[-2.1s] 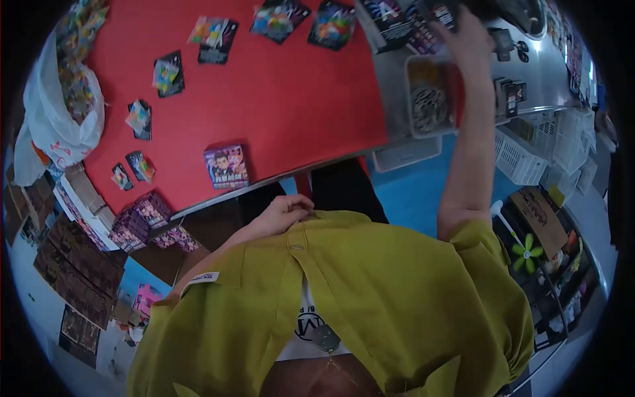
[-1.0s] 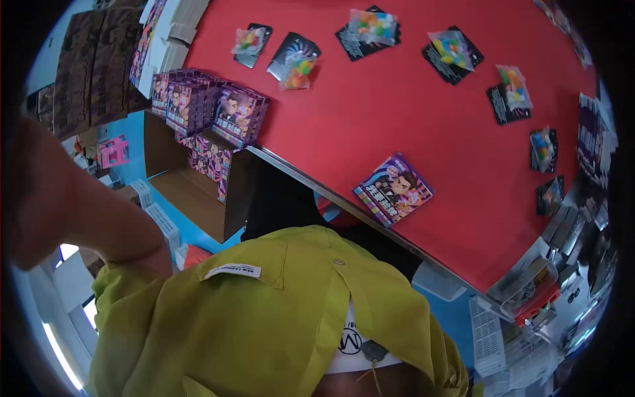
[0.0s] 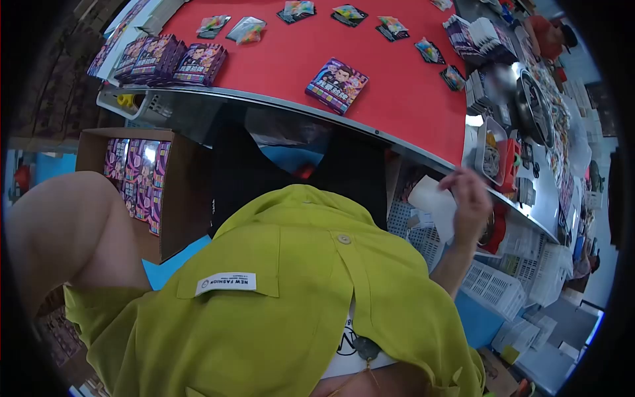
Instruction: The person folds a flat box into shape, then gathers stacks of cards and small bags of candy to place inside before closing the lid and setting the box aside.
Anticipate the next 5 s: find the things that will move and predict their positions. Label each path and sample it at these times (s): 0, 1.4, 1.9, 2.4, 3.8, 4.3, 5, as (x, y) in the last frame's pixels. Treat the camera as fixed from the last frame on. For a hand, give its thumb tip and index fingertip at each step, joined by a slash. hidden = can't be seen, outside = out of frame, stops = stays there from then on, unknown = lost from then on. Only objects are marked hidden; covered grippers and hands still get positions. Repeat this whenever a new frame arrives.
assembled purple box: (337, 85) (337, 85) (328, 81) (322, 85) (195, 56) stops
right hand: (460, 179)/(455, 168) (450, 70)/(449, 34) (331, 79)/(338, 59) (336, 95)/(332, 74) (446, 61)/(453, 56) (474, 90)/(494, 88) (512, 94)/(520, 96)

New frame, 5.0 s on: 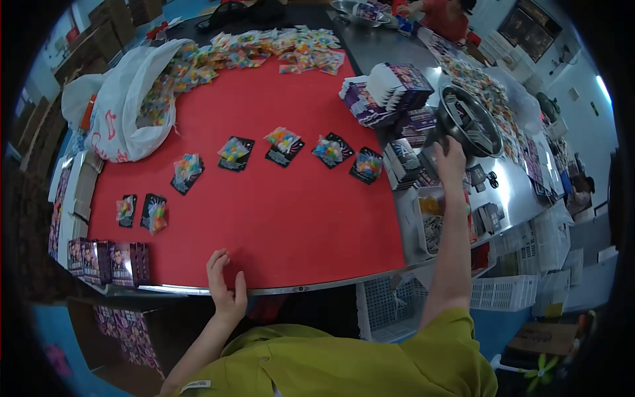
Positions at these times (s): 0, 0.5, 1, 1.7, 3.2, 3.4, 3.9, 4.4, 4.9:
tall stack of flat purple boxes: (400, 85) (400, 85) (400, 85) (400, 85) (401, 86) (402, 88) (412, 88) (438, 74) (427, 102)
short stack of flat purple boxes: (362, 103) (362, 103) (362, 103) (362, 103) (362, 103) (362, 103) (362, 103) (362, 103) (377, 100)
left hand: (239, 274)/(226, 255) (238, 275)/(229, 258) (233, 275)/(226, 263) (235, 275)/(232, 269) (394, 61)/(376, 59) (397, 72)/(384, 72) (408, 77)/(399, 74) (432, 69)/(420, 62) (378, 79)/(359, 72)
right hand: (437, 143)/(447, 137) (359, 205)/(362, 186) (364, 219)/(367, 218) (428, 148)/(435, 142) (414, 87)/(405, 105) (412, 87)/(402, 100) (419, 91)/(406, 97) (454, 78)/(446, 82) (448, 104)/(441, 108)

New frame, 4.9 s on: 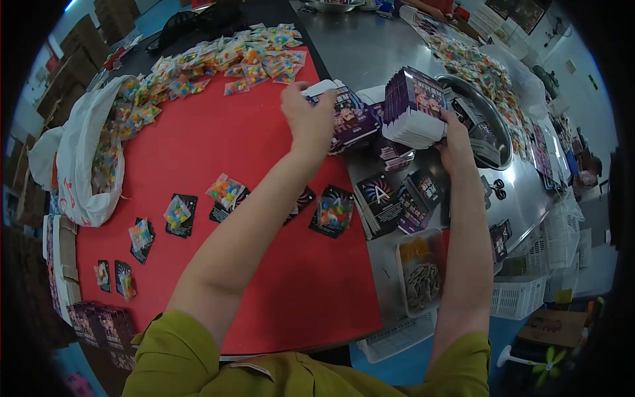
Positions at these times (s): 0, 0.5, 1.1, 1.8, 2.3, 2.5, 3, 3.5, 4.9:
tall stack of flat purple boxes: (415, 107) (414, 101) (411, 102) stops
short stack of flat purple boxes: (344, 115) (338, 115) (342, 112) (343, 111) (283, 90) (261, 103) (266, 107) (282, 126) (226, 88)
left hand: (336, 93)/(311, 84) (328, 108)/(308, 116) (333, 101)/(328, 104) (339, 101)/(319, 102) (270, 77)/(267, 74) (235, 95)/(245, 91) (241, 111)/(251, 90) (234, 97)/(242, 97) (212, 106)/(226, 111)
right hand: (443, 111)/(434, 114) (444, 96)/(433, 103) (436, 102)/(440, 97) (437, 99)/(430, 99) (428, 90)/(434, 88) (422, 102)/(431, 97) (263, 111)/(291, 72) (279, 149)/(294, 85) (243, 143)/(223, 117)

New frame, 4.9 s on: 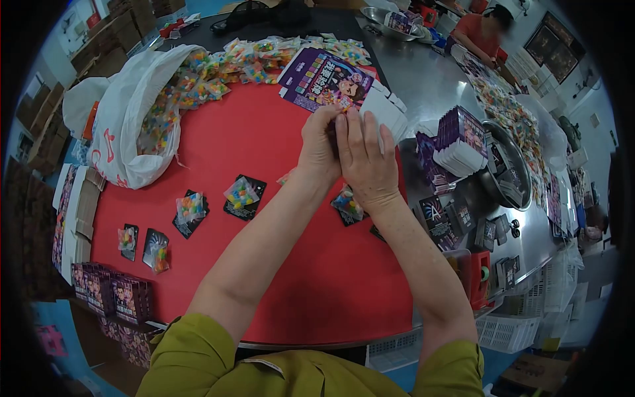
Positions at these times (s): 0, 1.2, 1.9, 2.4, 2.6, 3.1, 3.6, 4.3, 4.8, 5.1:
short stack of flat purple boxes: (337, 91) (340, 142) (341, 143) (317, 156) (302, 160) (305, 159) (290, 160) (287, 155) stops
black cards with candy bag: (285, 179) (304, 198) (308, 253) (300, 252) stops
purple printed folding box: hidden hidden hidden hidden hidden hidden hidden (242, 258) (233, 356) (233, 345)
left hand: (332, 105)/(340, 112) (303, 191)/(306, 181) (300, 245)/(304, 228) (298, 137)/(306, 142) (283, 146)/(289, 143) (276, 145)/(260, 131) (285, 191)/(257, 179) (273, 267)/(235, 203) (241, 352)/(243, 329) (231, 343)/(224, 326)
right hand: (351, 145)/(347, 118) (357, 122)/(357, 119) (349, 125)/(352, 128) (320, 130)/(325, 138) (305, 138)/(313, 146) (321, 154)/(336, 163) (289, 162)/(302, 126) (239, 256)/(256, 255) (226, 347)/(227, 341) (247, 345)/(245, 333)

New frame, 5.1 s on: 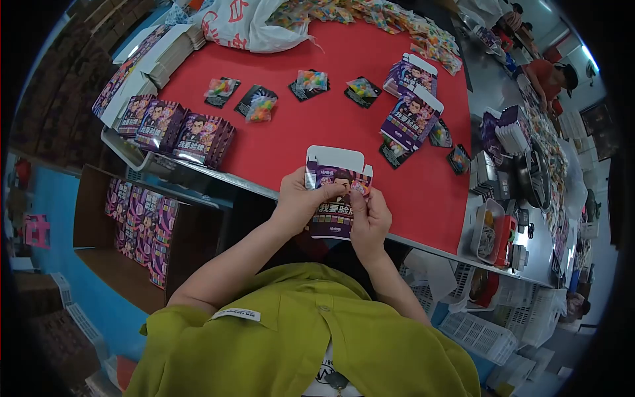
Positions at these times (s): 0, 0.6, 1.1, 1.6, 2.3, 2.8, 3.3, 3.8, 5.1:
purple printed folding box: (335, 196) (331, 213) (335, 200) (339, 189) (337, 192) (336, 195) (322, 163) (323, 163) (362, 162)
purple printed folding box: (412, 118) (412, 118) (412, 118) (412, 118) (412, 118) (412, 118) (412, 118) (431, 91) (405, 75)
left hand: (339, 188)/(335, 172) (327, 172)/(323, 162) (309, 168)/(329, 163) (329, 185)/(340, 170) (328, 196)/(332, 182) (323, 202)/(335, 182) (314, 154)/(340, 147) (334, 177)/(339, 150) (373, 175)/(374, 160)
right hand: (355, 195)/(352, 185) (363, 197)/(353, 193) (345, 213)/(351, 189) (357, 196)/(349, 176) (348, 198)/(346, 185) (347, 201)/(346, 187) (401, 160)/(417, 142) (445, 101)/(450, 101) (388, 149)/(409, 134)

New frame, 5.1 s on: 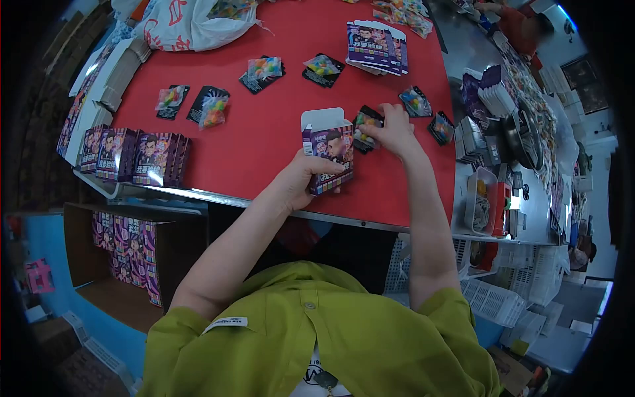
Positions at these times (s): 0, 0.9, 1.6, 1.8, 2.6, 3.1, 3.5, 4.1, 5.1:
black cards with candy bag: (367, 128) (345, 127) hidden hidden hidden hidden hidden hidden hidden
purple printed folding box: (328, 153) (324, 193) (308, 176) (293, 173) (297, 182) (294, 185) (151, 151) (144, 157) (144, 157)
purple printed folding box: (369, 45) (369, 45) (369, 45) (369, 45) (369, 45) (369, 45) (369, 45) (369, 40) (305, 150)
left hand: (342, 166)/(343, 147) (319, 199)/(342, 182) (313, 206)/(324, 158) (284, 182)/(290, 153) (289, 191)/(289, 174) (283, 202)/(283, 179) (142, 197)/(141, 186) (195, 218)/(165, 199) (304, 172)/(327, 139)
right hand: (360, 129)/(382, 109) (345, 123)/(354, 98) (313, 180)/(311, 172) (300, 183)/(293, 170) (315, 188)/(310, 174) (313, 186)/(306, 175) (160, 123)/(167, 124) (367, 47)/(384, 31) (293, 123)/(314, 111)

